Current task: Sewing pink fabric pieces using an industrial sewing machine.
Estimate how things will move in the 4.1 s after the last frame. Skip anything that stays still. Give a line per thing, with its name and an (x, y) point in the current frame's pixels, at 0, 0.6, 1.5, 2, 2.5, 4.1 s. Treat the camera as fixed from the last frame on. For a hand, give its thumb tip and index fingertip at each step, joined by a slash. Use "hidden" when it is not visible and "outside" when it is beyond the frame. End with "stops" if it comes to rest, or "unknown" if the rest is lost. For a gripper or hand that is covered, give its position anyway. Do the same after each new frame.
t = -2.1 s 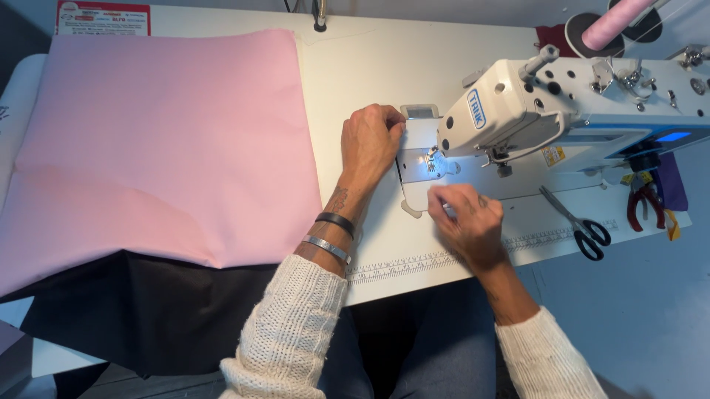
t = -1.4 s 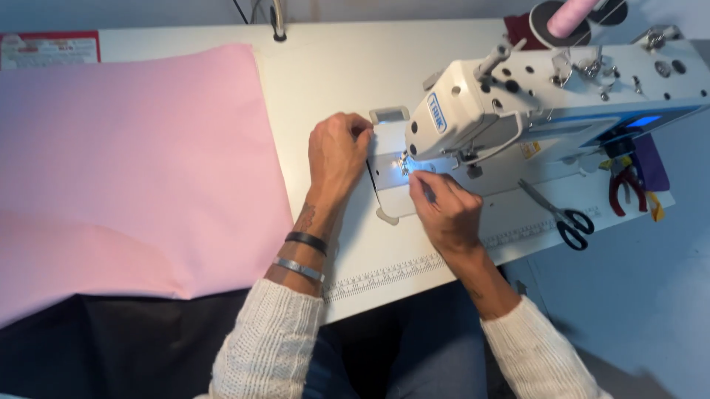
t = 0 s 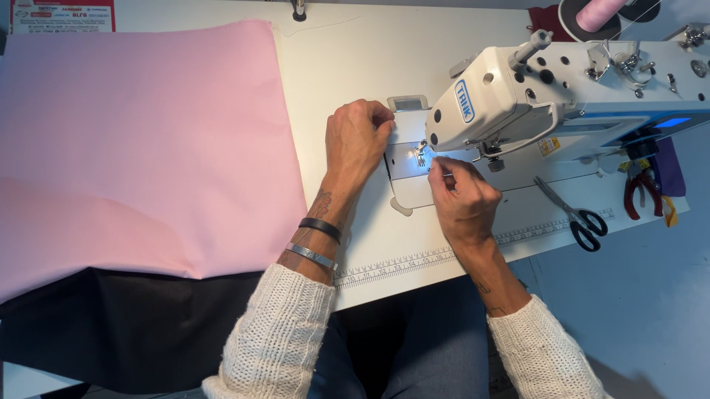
pink sewing thread: (434, 158) (431, 155) (432, 149) (432, 151) (431, 153) (446, 181)
left hand: (388, 128)/(389, 122) (408, 149)/(412, 137) (414, 150)/(417, 141) (415, 152)/(418, 144) (418, 151)/(421, 142) (380, 89)/(379, 93)
right hand: (435, 161)/(439, 160) (438, 162)/(439, 161) (438, 160)/(440, 161) (437, 159)/(440, 159) (435, 158)/(438, 158) (444, 184)/(443, 183)

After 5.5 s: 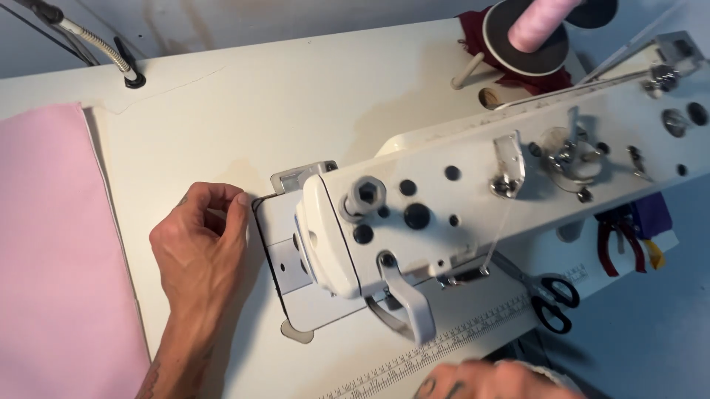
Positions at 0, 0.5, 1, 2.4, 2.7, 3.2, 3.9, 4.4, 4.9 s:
pink sewing thread: (496, 238) (484, 253) (304, 282) (313, 259) (315, 252) (310, 252) stops
left hand: (240, 198)/(243, 207) (235, 206)/(231, 209) (226, 205)/(224, 211) (221, 211)/(218, 217) (219, 213)/(218, 220) (217, 213)/(217, 221) (291, 251)/(296, 249) (300, 246)/(302, 249) (291, 246)/(289, 243)
right hand: outside (503, 235)/(512, 240) (308, 286)/(309, 288) (323, 263)/(323, 265) (327, 257)/(325, 260) (317, 257)/(318, 260) (312, 260)/(319, 257) (303, 268)/(312, 261) (305, 269)/(311, 268)

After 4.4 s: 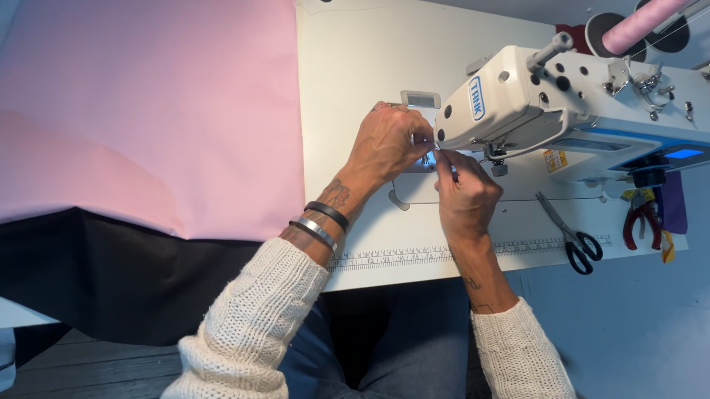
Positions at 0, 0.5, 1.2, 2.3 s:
left hand: (429, 145)/(434, 144) (422, 143)/(419, 142) (428, 136)/(436, 139) (431, 144)/(435, 146)

